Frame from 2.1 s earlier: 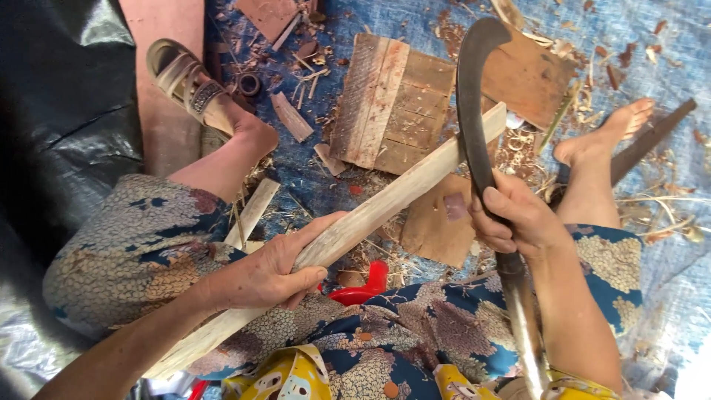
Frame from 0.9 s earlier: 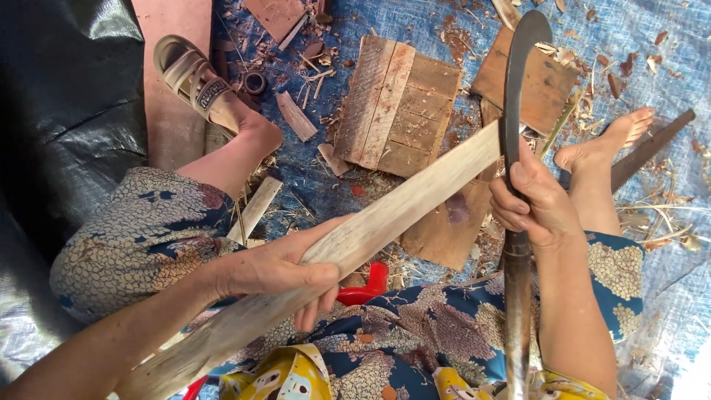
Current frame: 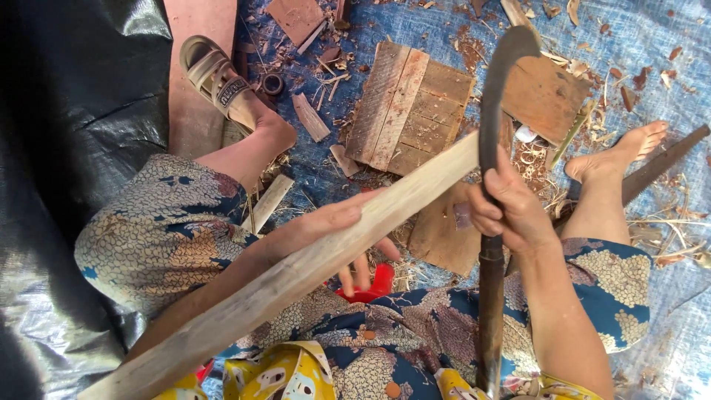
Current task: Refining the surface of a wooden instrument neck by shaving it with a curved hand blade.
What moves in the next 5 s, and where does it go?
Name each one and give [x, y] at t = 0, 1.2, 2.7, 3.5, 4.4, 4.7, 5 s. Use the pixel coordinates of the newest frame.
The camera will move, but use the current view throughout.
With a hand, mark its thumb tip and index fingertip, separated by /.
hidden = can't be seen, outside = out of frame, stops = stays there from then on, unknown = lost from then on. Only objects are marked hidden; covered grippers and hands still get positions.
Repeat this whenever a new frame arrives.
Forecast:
long pale wooden slat: [306, 268] [295, 268] [307, 263] [305, 265] [303, 249] [282, 259] [251, 269]
curved blade with long handle: [491, 222] [438, 253] [448, 245] [464, 235] [437, 234] [418, 256] [418, 256]
left hand: [355, 214]/[394, 195] [347, 229]/[382, 186] [346, 235]/[376, 188] [341, 233]/[373, 196] [324, 196]/[361, 189] [320, 187]/[359, 187] [300, 182]/[349, 179]
right hand: [487, 168]/[470, 128] [421, 229]/[411, 239] [433, 222]/[444, 230] [444, 190]/[436, 198] [427, 168]/[422, 172] [451, 199]/[469, 188] [446, 218]/[456, 208]

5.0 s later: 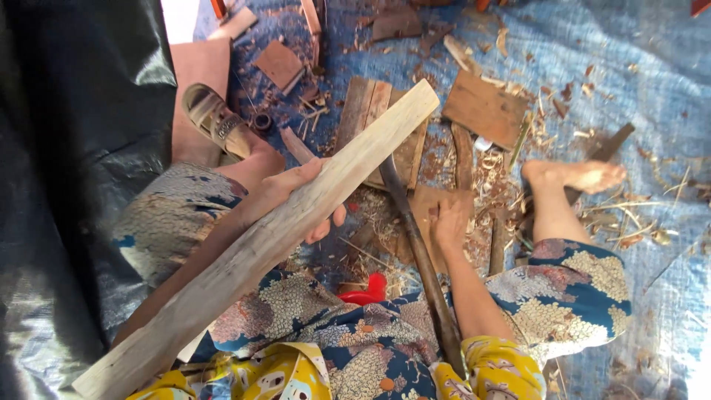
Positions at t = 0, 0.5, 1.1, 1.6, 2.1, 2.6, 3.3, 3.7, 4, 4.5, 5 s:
long pale wooden slat: [267, 240] [247, 231] [273, 238] [288, 246] [296, 247] [304, 249] [305, 249] [320, 244] stops
small sandpaper piece: [437, 210] [449, 173] [502, 110] [470, 140] [481, 117] [427, 158] [471, 117] [510, 98] [526, 110] [531, 102] [573, 124]
left hand: [310, 160]/[350, 161] [297, 140]/[337, 135] [339, 147]/[375, 153] [363, 153]/[406, 150] [366, 157]/[403, 148] [368, 171]/[403, 154] [364, 176]/[400, 160] [370, 183]/[403, 161] [372, 183]/[412, 166] [366, 186]/[403, 171] [361, 185]/[396, 170]
right hand: [433, 217]/[442, 206] [462, 165]/[464, 162] [511, 114]/[522, 104] [473, 154]/[462, 141] [477, 140]/[472, 101] [428, 158]/[422, 141] [479, 145]/[462, 111] [515, 107]/[514, 71] [538, 128]/[545, 86] [549, 128]/[546, 96] [578, 121]/[575, 143]

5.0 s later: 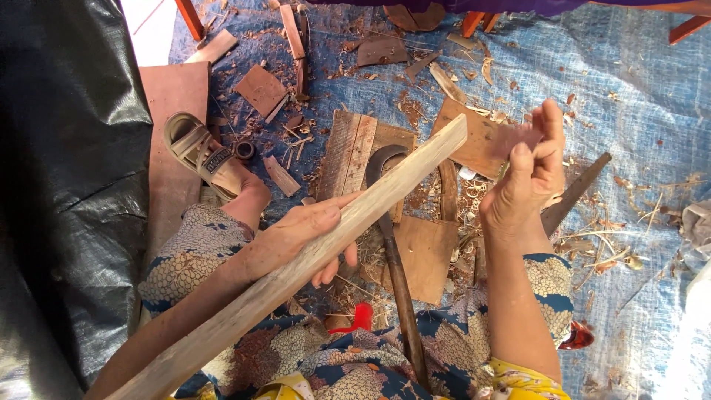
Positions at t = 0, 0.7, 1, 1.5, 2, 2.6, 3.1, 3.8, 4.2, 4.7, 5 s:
long pale wooden slat: [295, 272] [295, 270] [293, 265] [285, 268] [277, 269] [273, 276] [276, 279] [282, 280] [291, 274] [285, 285] [283, 285]
small sandpaper piece: [515, 141] [470, 159] [452, 152] [412, 163] [410, 152] [378, 181] [398, 154] [377, 172] [390, 166] [449, 127] [447, 122]
left hand: [331, 211]/[365, 194] [329, 209]/[369, 198] [320, 203]/[366, 197] [318, 202]/[360, 191] [315, 197]/[356, 188] [317, 196]/[356, 189] [323, 202]/[359, 191] [328, 213]/[356, 192] [338, 219]/[360, 191] [332, 218]/[367, 200] [328, 220]/[363, 202]
right hand: [518, 139]/[519, 158] [457, 158]/[471, 142] [443, 155]/[446, 136] [413, 174]/[403, 156] [414, 162]/[400, 139] [393, 178]/[389, 154] [406, 168]/[384, 144] [383, 195]/[364, 176] [408, 178]/[388, 161] [449, 149]/[452, 112] [449, 148]/[449, 108]

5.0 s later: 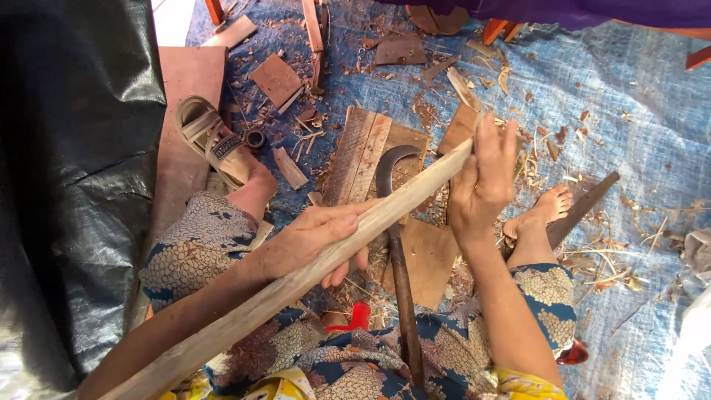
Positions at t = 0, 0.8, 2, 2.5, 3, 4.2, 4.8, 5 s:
long pale wooden slat: [298, 281] [296, 282] [296, 281] [294, 280] [299, 276] [306, 273] [299, 265] [297, 267]
small sandpaper piece: [479, 131] [460, 140] [465, 133] [453, 131] [404, 173] [491, 132] [409, 180] [452, 148]
left hand: [349, 219]/[383, 204] [351, 215]/[381, 199] [346, 217]/[378, 198] [345, 216]/[377, 197] [346, 215]/[375, 197] [349, 214]/[384, 195] [335, 203]/[374, 185] [332, 204]/[374, 188]
right hand: [477, 158]/[482, 117] [461, 165]/[460, 135] [459, 156]/[464, 121] [447, 158]/[456, 121] [411, 194]/[398, 161] [494, 154]/[501, 116] [413, 207]/[394, 175] [451, 176]/[441, 142]

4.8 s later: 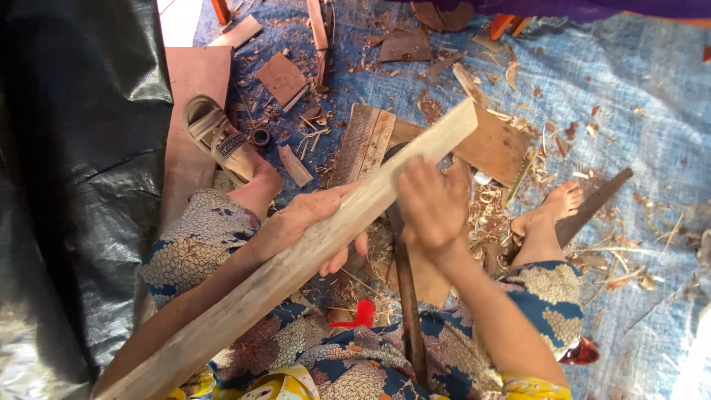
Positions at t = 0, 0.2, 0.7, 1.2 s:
small sandpaper piece: [407, 176] [449, 143] [397, 190] [403, 179]
right hand: [411, 203]/[392, 172] [449, 171]/[438, 137] [391, 230]/[382, 186] [395, 188]/[398, 172]

